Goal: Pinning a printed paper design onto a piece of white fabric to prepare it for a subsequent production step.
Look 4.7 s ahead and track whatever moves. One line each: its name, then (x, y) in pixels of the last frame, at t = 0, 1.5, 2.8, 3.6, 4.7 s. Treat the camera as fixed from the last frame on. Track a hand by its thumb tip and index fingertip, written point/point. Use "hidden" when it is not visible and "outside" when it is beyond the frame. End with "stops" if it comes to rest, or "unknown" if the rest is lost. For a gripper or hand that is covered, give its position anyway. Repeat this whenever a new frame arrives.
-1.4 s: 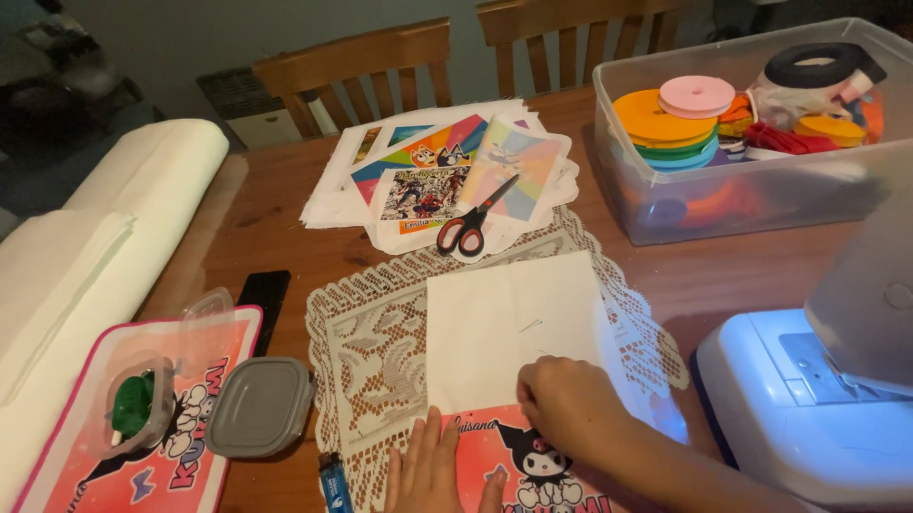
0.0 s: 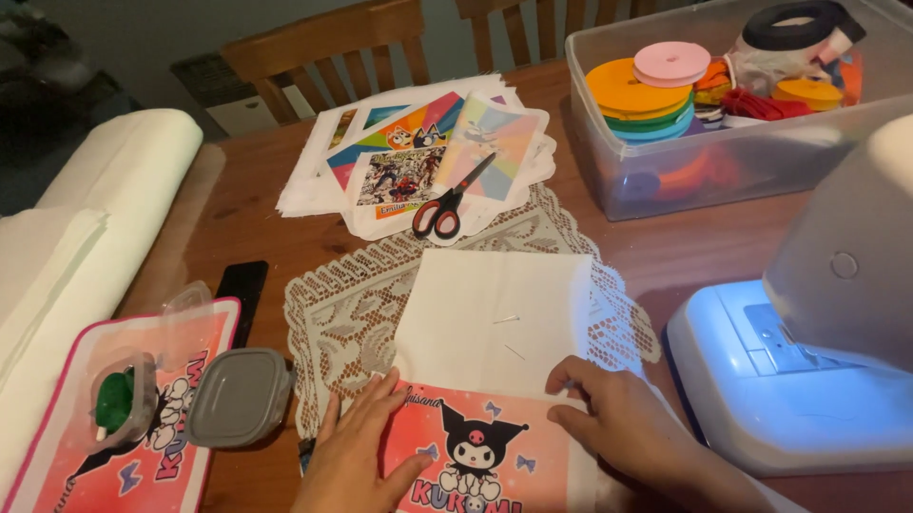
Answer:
pink Kuromi printed sheet: (474, 456) (483, 447) (476, 457) (474, 460) (453, 449)
left hand: (429, 455)/(408, 387) (474, 399)/(478, 392) (460, 385)/(440, 395) (451, 380)/(447, 366) (585, 475)/(557, 404)
right hand: (554, 412)/(554, 398) (551, 416)/(546, 401) (558, 413)/(587, 434) (572, 413)/(599, 433) (567, 411)/(589, 429)

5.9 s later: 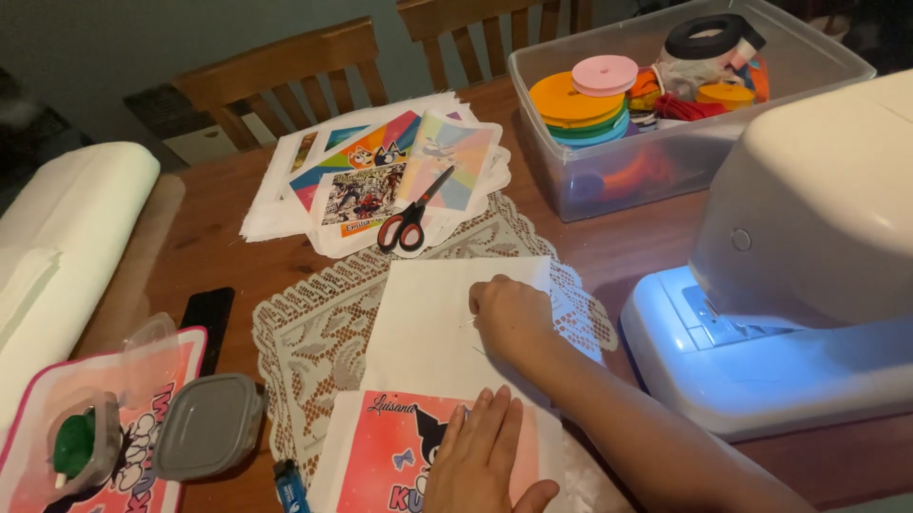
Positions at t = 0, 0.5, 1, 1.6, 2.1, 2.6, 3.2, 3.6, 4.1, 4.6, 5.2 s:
left hand: (558, 477)/(517, 400) (556, 476)/(515, 400) (555, 475)/(514, 399) (557, 471)/(504, 395) (528, 454)/(506, 395) (533, 455)/(503, 398) (511, 444)/(504, 397) (535, 460)/(504, 396) (490, 436)/(484, 389) (514, 453)/(488, 392) (552, 476)/(490, 394)
right hand: (480, 320)/(482, 318) (474, 349)/(484, 343) (490, 325)/(489, 323) (532, 392)/(534, 402) (531, 402)/(535, 410) (535, 393)/(540, 417) (525, 405)/(530, 417) (531, 422)/(525, 413) (515, 400)/(517, 408) (508, 396)/(512, 405) (534, 394)/(528, 398)

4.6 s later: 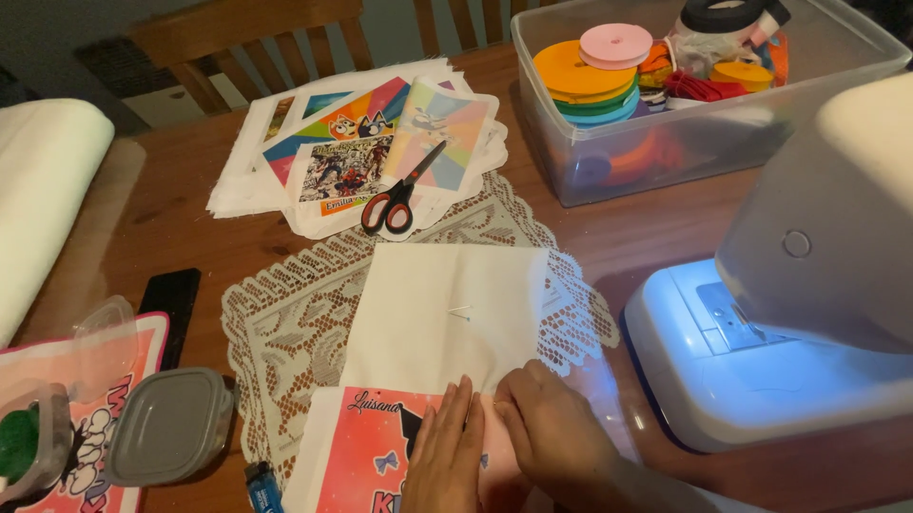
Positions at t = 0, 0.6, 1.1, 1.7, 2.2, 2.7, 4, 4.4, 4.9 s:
pink Kuromi printed sheet: (411, 455) (427, 468) stops
straight pin: (459, 309) (459, 309) (459, 306) (459, 303) (421, 285) (369, 462) (361, 449) (367, 465) (364, 475)
left hand: (508, 462)/(480, 396) (546, 484)/(483, 398) (577, 501)/(518, 407) (440, 471)/(424, 444) (419, 510)/(404, 481) outside/(386, 506) outside/(430, 493) outside/(385, 493) outside/(383, 498)
right hand: (502, 400)/(506, 408) (530, 398)/(523, 400) (511, 364)/(509, 349) (483, 305)/(473, 318) (458, 289)/(448, 289) (395, 456)/(379, 454) (374, 446)/(369, 445) (396, 466)/(386, 460) (377, 468)/(386, 468)

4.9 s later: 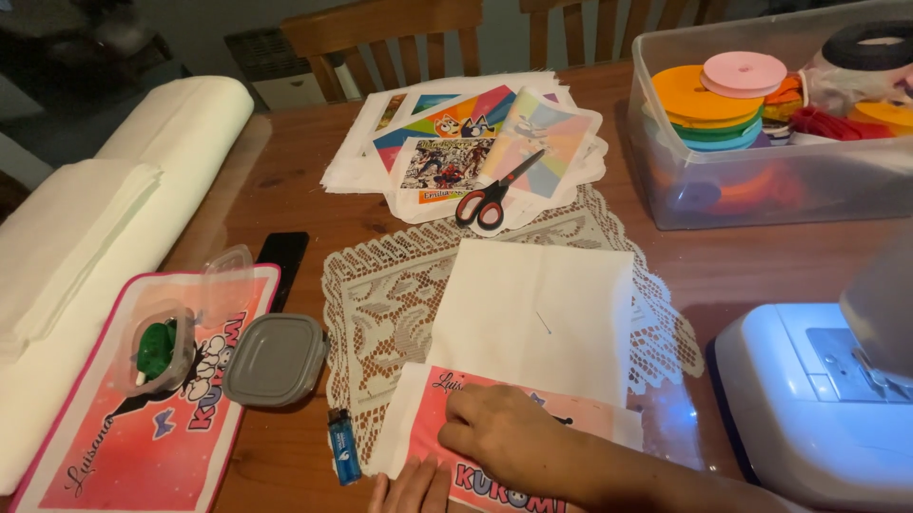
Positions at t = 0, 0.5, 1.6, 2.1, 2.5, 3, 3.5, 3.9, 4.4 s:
straight pin: (544, 322) (544, 322) (542, 310) (556, 449) (564, 456) (561, 464) (562, 460) (564, 455) hidden
left hand: (444, 488)/(447, 468) (464, 483)/(457, 453) (542, 476)/(510, 409) (547, 484)/(544, 475) (566, 498)/(552, 494) (555, 491)/(548, 481) (561, 491)/(551, 477) (551, 490)/(547, 472) (603, 496)/(573, 464)
right hand: (452, 436)/(460, 438) (447, 435)/(449, 441) (547, 304)/(554, 305) (568, 454)/(573, 451) (574, 449)/(597, 459) (562, 474)/(576, 464) (575, 469)/(574, 464) (583, 461)/(567, 453) (625, 480)/(614, 463)

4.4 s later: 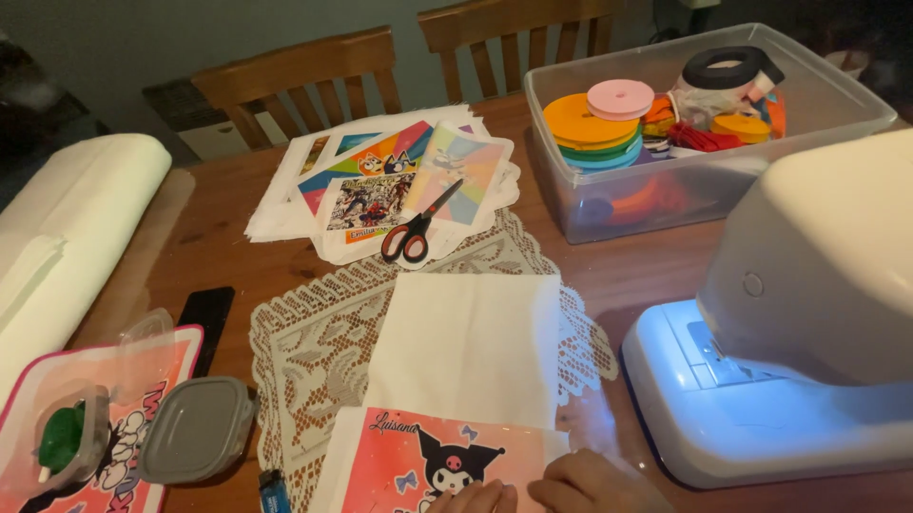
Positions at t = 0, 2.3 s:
pink Kuromi printed sheet: (442, 475) (496, 468)
white fabric piece: (465, 361) (507, 367)
left hand: outside/(510, 490) (501, 311)/(505, 302)
right hand: (550, 500)/(539, 485) (564, 393)/(558, 392)

